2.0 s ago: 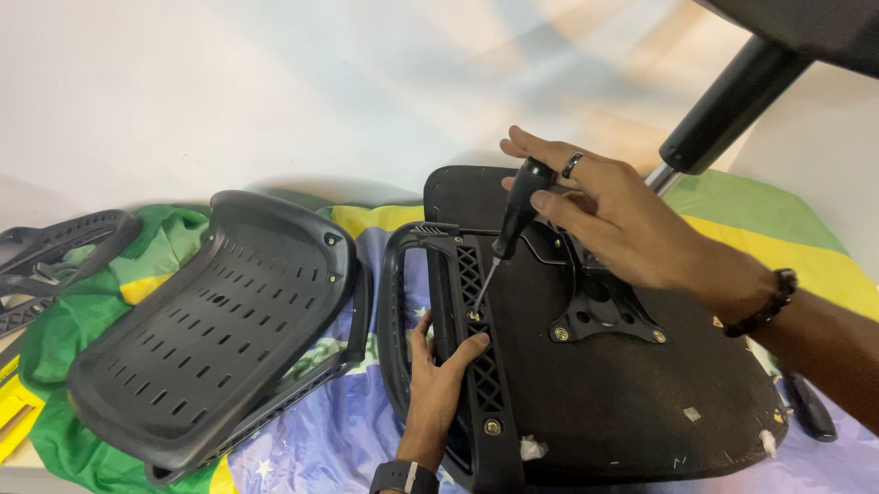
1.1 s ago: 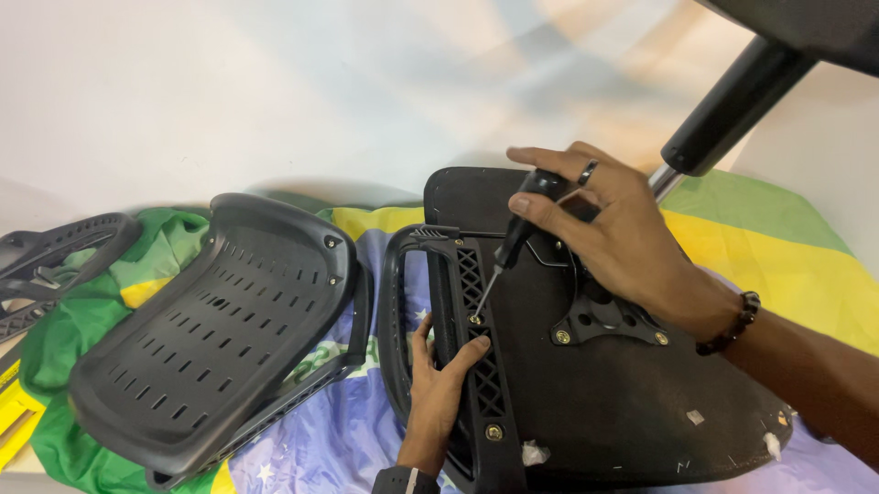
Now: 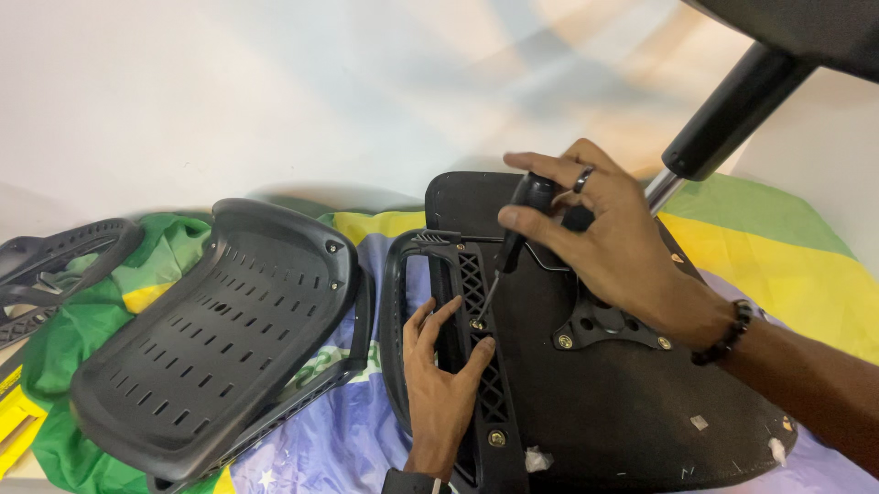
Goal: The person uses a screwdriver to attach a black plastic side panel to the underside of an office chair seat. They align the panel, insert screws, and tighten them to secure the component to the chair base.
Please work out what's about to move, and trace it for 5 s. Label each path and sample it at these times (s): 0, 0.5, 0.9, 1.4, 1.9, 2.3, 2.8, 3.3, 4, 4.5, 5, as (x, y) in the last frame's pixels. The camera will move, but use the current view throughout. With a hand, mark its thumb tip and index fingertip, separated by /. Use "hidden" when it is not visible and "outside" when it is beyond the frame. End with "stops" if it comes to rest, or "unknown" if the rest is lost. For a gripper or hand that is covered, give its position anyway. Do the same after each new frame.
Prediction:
left hand: (490, 344)/(458, 300) (484, 331)/(477, 320) (484, 330)/(479, 317) (502, 341)/(429, 297) (500, 338)/(426, 303) (500, 337)/(428, 300) (498, 336)/(426, 299) (487, 320)/(481, 312) (489, 321)/(483, 315) (501, 333)/(465, 295) (505, 342)/(425, 305)
right hand: (511, 227)/(510, 172) (511, 225)/(507, 156) (524, 217)/(507, 145) (523, 218)/(503, 141) (523, 209)/(503, 150) (524, 220)/(521, 169) (523, 227)/(518, 169) (536, 215)/(505, 150) (538, 208)/(506, 152) (496, 222)/(483, 162) (513, 216)/(492, 158)

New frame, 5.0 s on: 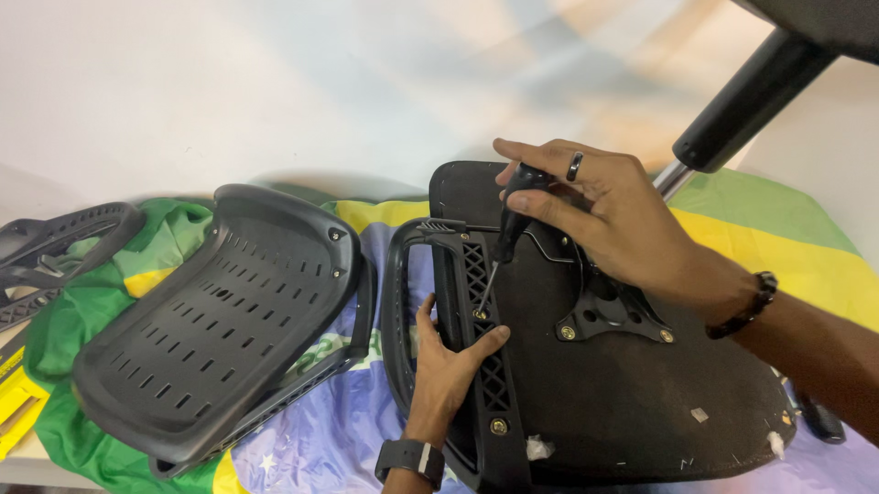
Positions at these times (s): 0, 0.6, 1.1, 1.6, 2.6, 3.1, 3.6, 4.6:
right hand: (517, 205)/(496, 147) (542, 210)/(514, 143) (536, 201)/(514, 125) (499, 213)/(498, 154) (519, 207)/(501, 146) (484, 214)/(487, 162) (527, 200)/(506, 135) (503, 209)/(523, 169)

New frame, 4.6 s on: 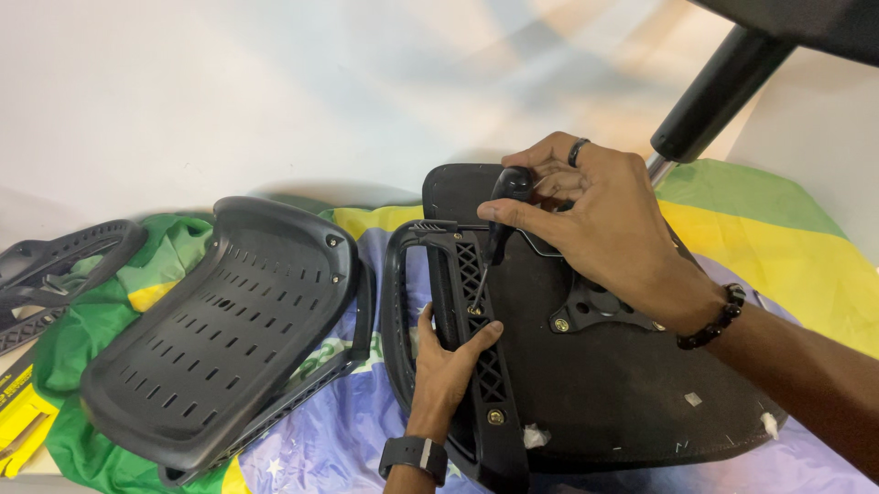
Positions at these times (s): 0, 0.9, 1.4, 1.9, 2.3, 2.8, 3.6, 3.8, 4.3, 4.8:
black-handled screwdriver: (503, 220) (512, 221) (528, 235) (522, 236) (513, 225) (517, 219) (587, 238) (555, 238) (537, 250) (504, 263)
black plastic armrest side panel: (321, 373) (321, 373) (321, 373) (321, 373) (321, 373) (321, 373) (321, 373) (321, 373) (315, 359) (287, 302)
left hand: (496, 327)/(429, 305) (496, 327)/(429, 306) (494, 325)/(427, 310) (492, 324)/(430, 305) (491, 326)/(428, 308) (501, 326)/(432, 306) (312, 395)/(274, 397) (322, 394)/(290, 383) (340, 340)/(315, 340) (309, 282)/(289, 300)
right hand: (491, 211)/(510, 171) (500, 209)/(533, 178) (522, 230)/(544, 188) (523, 243)/(538, 185) (506, 234)/(525, 185) (512, 220)/(536, 176) (578, 251)/(593, 210) (545, 254)/(556, 216) (528, 271)/(537, 229) (493, 279)/(494, 243)

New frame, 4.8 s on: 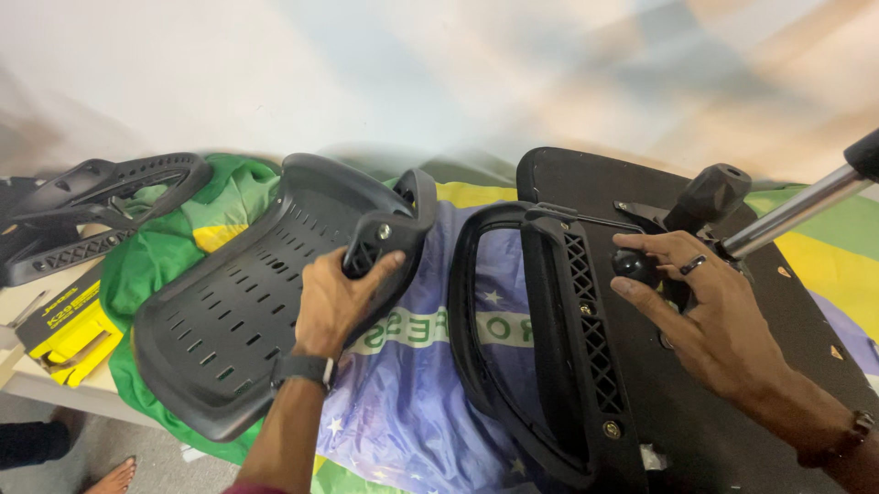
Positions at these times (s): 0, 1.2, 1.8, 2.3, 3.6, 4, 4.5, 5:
black-handled screwdriver: (635, 270) (616, 290) (658, 296) (711, 320) outside outside outside outside
black plastic armrest side panel: (374, 274) (369, 302) (403, 311) (531, 334) outside outside outside outside
left hand: (399, 256)/(369, 272) (342, 187)/(350, 229) (398, 172)/(406, 212) (505, 145)/(506, 181) outside outside outside outside
right hand: (622, 286)/(622, 246) (604, 312)/(594, 270) (637, 290)/(617, 272) (667, 317)/(647, 304) outside outside outside outside

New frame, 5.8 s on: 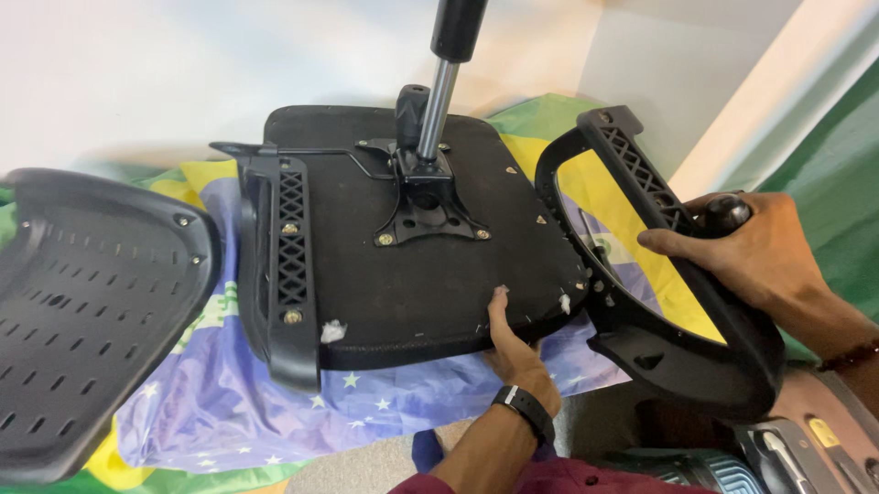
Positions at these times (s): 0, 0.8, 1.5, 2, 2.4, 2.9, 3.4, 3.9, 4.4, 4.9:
black-handled screwdriver: (722, 215) (632, 195) (626, 181) (658, 205) (674, 208) (680, 221) (680, 235) hidden hidden hidden
black plastic armrest side panel: (662, 261) (599, 233) (596, 219) (610, 227) (620, 218) (631, 230) (633, 239) (640, 231) (624, 230) (619, 247)
black office chair seat with base: (423, 233) (417, 233) (420, 232) (422, 245) (411, 234) (433, 227) (447, 219) (466, 209) (472, 201) (470, 194)
left hand: (499, 294)/(493, 320) (493, 309)/(489, 341) (572, 340)/(563, 362) (590, 296)/(585, 285) (609, 289)/(588, 260) (624, 259)/(619, 249) (626, 248)/(635, 237) (625, 225)/(591, 235) (639, 201)/(604, 219) (638, 170)/(618, 192)
right hand: (653, 246)/(681, 230) (574, 228)/(592, 218) (574, 213)/(581, 211) (604, 207)/(621, 237) (626, 200)/(642, 246) (641, 211)/(631, 245) (651, 220)/(629, 250) (658, 205)/(634, 232) (633, 205)/(605, 215) (624, 203)/(602, 211)

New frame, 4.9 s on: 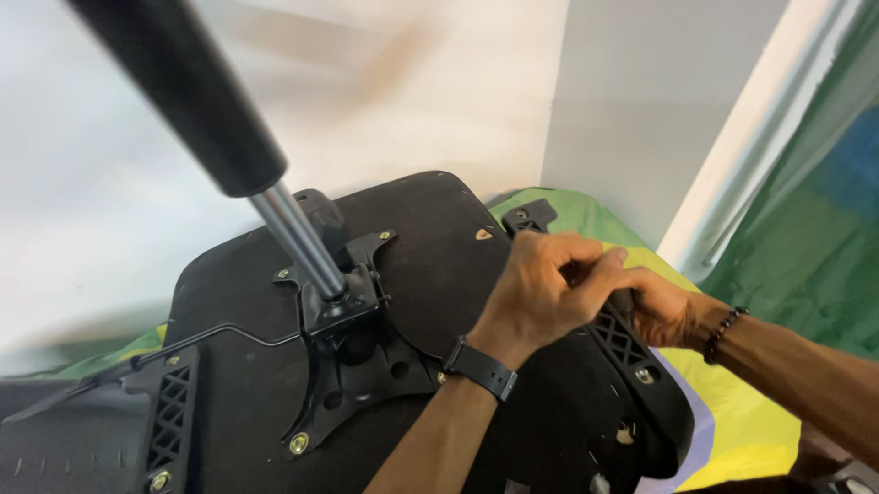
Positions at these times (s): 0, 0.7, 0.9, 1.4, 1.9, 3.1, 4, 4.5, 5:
black-handled screwdriver: hidden (609, 298) (601, 292) (577, 277) (572, 290) hidden hidden hidden hidden
black plastic armrest side panel: (615, 336) (591, 320) (587, 311) (562, 318) (557, 335) (551, 341) stops
small metal screw: hidden hidden hidden hidden hidden hidden (599, 325) (610, 357) (615, 417)
left hand: (615, 259)/(595, 290) (308, 187)/(327, 245) (312, 200)/(326, 247) (317, 206)/(319, 246) (322, 212)/(321, 251) (318, 218)/(315, 258) (327, 216)/(323, 256) (328, 214)/(328, 246) (330, 213)/(329, 250)
right hand: (604, 278)/(579, 291) (570, 289)/(566, 304) (567, 269)/(561, 295) (528, 285)/(533, 282) (529, 291)/(534, 288) (573, 344)/(572, 323) (612, 318)/(599, 324) (620, 367)/(600, 360) (631, 409)/(617, 415)

